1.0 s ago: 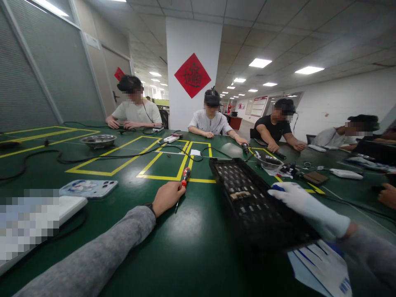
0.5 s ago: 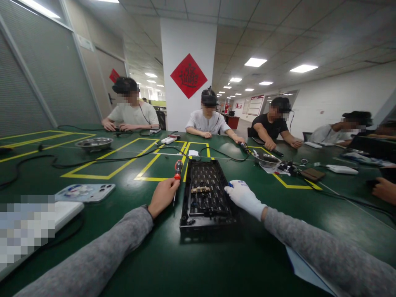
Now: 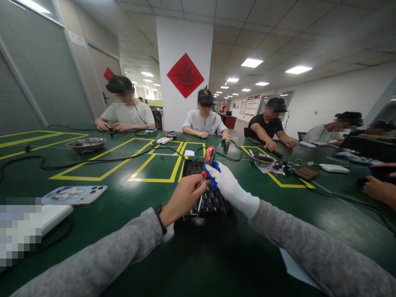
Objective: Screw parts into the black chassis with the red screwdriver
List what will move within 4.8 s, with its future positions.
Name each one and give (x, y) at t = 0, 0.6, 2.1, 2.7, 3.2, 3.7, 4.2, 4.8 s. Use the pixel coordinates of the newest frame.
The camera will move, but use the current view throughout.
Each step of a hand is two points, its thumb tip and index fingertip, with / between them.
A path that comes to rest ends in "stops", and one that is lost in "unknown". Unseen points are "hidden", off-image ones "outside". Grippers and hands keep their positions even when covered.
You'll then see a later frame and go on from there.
black chassis tray: (203, 200) (203, 194) (203, 191) stops
red and black screwdriver: (207, 167) (229, 184) stops
small tan metal part: (197, 190) (197, 190) (195, 214) stops
left hand: (207, 182)/(198, 191) (183, 182)/(186, 173) (184, 183)/(187, 173) stops
right hand: (208, 166)/(206, 167) (227, 182)/(232, 185) (203, 211)/(202, 210) stops

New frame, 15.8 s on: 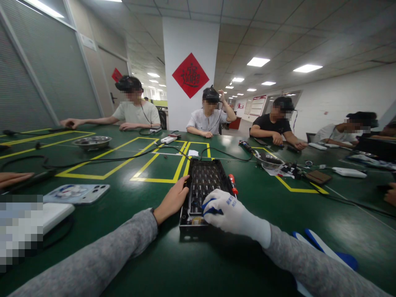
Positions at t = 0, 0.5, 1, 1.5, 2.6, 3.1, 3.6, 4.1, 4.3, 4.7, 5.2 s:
left hand: (186, 187)/(190, 175) (186, 187)/(190, 176) (186, 187)/(190, 176) (186, 188)/(190, 176) (188, 186)/(192, 179) (196, 186)/(195, 191) (197, 189)/(196, 193) (194, 186)/(193, 191) (193, 186)/(192, 192) (193, 187)/(192, 193) (196, 190)/(193, 195)
right hand: (207, 218)/(205, 217) (206, 218)/(205, 218) (207, 218)/(205, 217) (205, 217)/(207, 218) (195, 189)/(197, 188) (199, 193)/(198, 185) (200, 192)/(200, 175) (201, 185)/(206, 186) (201, 186)/(205, 192) (202, 183)/(206, 189) (201, 190)/(203, 196)

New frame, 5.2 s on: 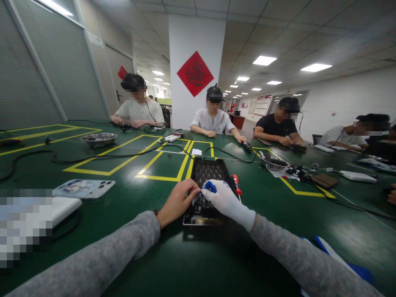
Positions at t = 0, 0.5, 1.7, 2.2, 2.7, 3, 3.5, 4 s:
red and black screwdriver: (238, 188) (238, 188) (238, 188) (242, 185) (218, 159) (223, 158) (219, 160) (212, 166)
left hand: (200, 189)/(197, 194) (194, 186)/(189, 192) (195, 198)/(198, 215) (195, 195)/(200, 213) (195, 200)/(202, 216) (197, 203)/(205, 217) (204, 201)/(201, 206) (202, 206)/(202, 209)
right hand: (205, 189)/(207, 195) (204, 212)/(200, 219) (227, 177)/(232, 178) (236, 178)/(244, 183) (221, 158)/(216, 165) (228, 156)/(222, 161) (219, 167)/(214, 168) (212, 173)/(204, 173)

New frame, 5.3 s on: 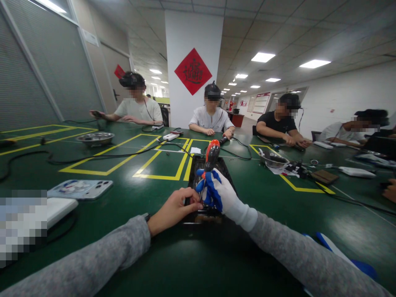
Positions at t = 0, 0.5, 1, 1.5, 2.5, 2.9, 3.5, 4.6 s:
left hand: (202, 206)/(198, 207) (202, 205)/(198, 206) (202, 203)/(199, 204) (201, 202)/(200, 204) (197, 197)/(198, 207) (192, 191)/(197, 211) (192, 191)/(199, 213) (201, 204)/(201, 208)

